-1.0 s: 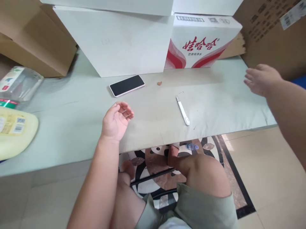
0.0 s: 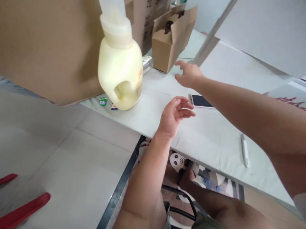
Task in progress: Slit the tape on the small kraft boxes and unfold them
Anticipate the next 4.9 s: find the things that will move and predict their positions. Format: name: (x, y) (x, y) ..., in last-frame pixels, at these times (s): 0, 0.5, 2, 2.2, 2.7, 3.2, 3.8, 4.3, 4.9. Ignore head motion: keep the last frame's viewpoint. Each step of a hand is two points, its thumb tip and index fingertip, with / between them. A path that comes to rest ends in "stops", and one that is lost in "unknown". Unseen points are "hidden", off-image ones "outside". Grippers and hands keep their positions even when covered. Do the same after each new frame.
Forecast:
small kraft cardboard box: (172, 39) (173, 53) (223, 143) (223, 142) (208, 131) (232, 125) (234, 126) (235, 134) (219, 145)
left hand: (180, 99)/(186, 102) (175, 96)/(179, 101) (238, 120)/(233, 115) (232, 118)/(232, 119) (224, 111)/(221, 110) unknown
right hand: (176, 77)/(173, 64) (174, 68)/(181, 47) (271, 179)/(259, 158) (272, 179)/(256, 158) (260, 160)/(272, 146) (278, 172)/(292, 160) (281, 163)/(275, 143) (276, 162)/(263, 146) (277, 167)/(257, 148)

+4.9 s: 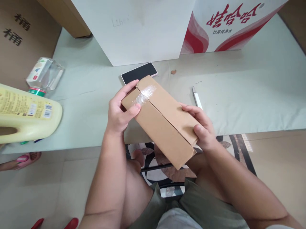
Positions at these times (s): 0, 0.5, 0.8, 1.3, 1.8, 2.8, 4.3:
small kraft cardboard box: (162, 121) (163, 121) (164, 120) (178, 128) (174, 130) (172, 130) (176, 129)
white utility knife: (197, 99) (197, 99) (198, 100) (258, 68) (197, 122) (191, 133) hidden
left hand: (142, 104)/(136, 83) (140, 100)/(138, 84) (140, 101)/(136, 84) (155, 105)/(152, 89) (157, 110)/(153, 89) (155, 112)/(152, 92) (150, 109)/(151, 101)
right hand: (193, 126)/(181, 110) (211, 109)/(195, 110) (197, 107)/(199, 98) (254, 77)/(256, 69) (180, 118)/(183, 114) (176, 127)/(170, 122) unknown

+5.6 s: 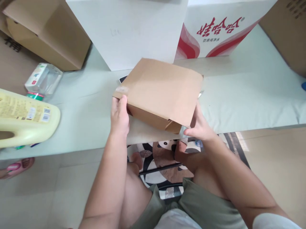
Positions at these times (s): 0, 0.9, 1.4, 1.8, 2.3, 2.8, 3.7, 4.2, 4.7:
small kraft cardboard box: (160, 94) (164, 95) (168, 129) (161, 117) (281, 94) (277, 14) hidden hidden hidden
small kraft cardboard box: (54, 35) (54, 35) (54, 35) (54, 35) (54, 35) (54, 35) (54, 35) (59, 38) (156, 111)
left hand: (123, 93)/(125, 90) (124, 98)/(129, 103) (131, 110)/(131, 114) (122, 105)/(125, 104) (143, 110)/(148, 106) (145, 102)/(150, 104) (45, 118)/(66, 114) (10, 119)/(38, 115) (44, 111)/(68, 103)
right hand: (183, 133)/(182, 95) (200, 101)/(199, 104) (222, 136)/(214, 128) (215, 137)/(211, 127) (294, 122)/outside (276, 55)/(281, 54) (96, 80)/(88, 72) (52, 49)/(49, 31) (173, 113)/(172, 98)

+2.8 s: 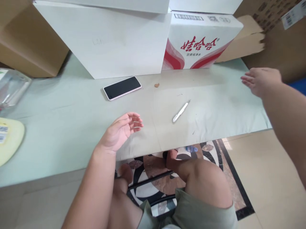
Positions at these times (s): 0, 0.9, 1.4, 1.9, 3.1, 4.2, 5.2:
small kraft cardboard box: (31, 41) (31, 41) (32, 42) (147, 123) (153, 134) (147, 109) (160, 110)
left hand: (132, 117)/(138, 117) outside/(27, 139) outside outside/(33, 124) (111, 126)/(110, 116) (95, 116)/(101, 115) (143, 126)/(138, 131)
right hand: (247, 72)/(251, 72) (76, 92)/(66, 83) (19, 55)/(16, 35) (162, 129)/(160, 114) unknown

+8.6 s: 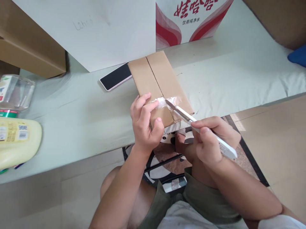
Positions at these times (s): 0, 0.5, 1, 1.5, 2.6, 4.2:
small kraft cardboard box: (161, 89) (164, 90) (163, 88) (162, 89) (160, 86) (148, 85)
white utility knife: (202, 129) (209, 127) (219, 120) (209, 124) (217, 131) hidden
left hand: (159, 119)/(160, 105) (159, 118)/(162, 104) (158, 118)/(161, 102) (159, 118)/(161, 101) (161, 125)/(146, 94) (127, 105)/(124, 98)
right hand: (198, 127)/(189, 128) (205, 123)/(196, 126) (205, 121)/(202, 110) (195, 125)/(188, 109) (210, 133)/(213, 122) (172, 107)/(180, 94)

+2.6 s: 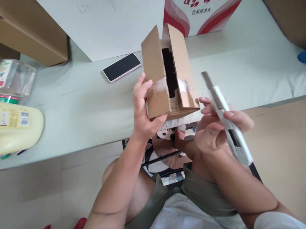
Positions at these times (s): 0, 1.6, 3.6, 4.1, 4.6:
small kraft cardboard box: (168, 75) (153, 76) (132, 86) (134, 89) (153, 115)
white utility knife: (228, 121) hidden (193, 85) hidden hidden
left hand: (167, 116)/(153, 83) (131, 96)/(127, 89) (98, 90)/(101, 92) (90, 87)/(101, 85) (122, 98)/(123, 97)
right hand: (218, 125)/(223, 113) (176, 101)/(185, 88) (187, 98)/(187, 94) (187, 94)/(190, 93) (200, 89)/(190, 92)

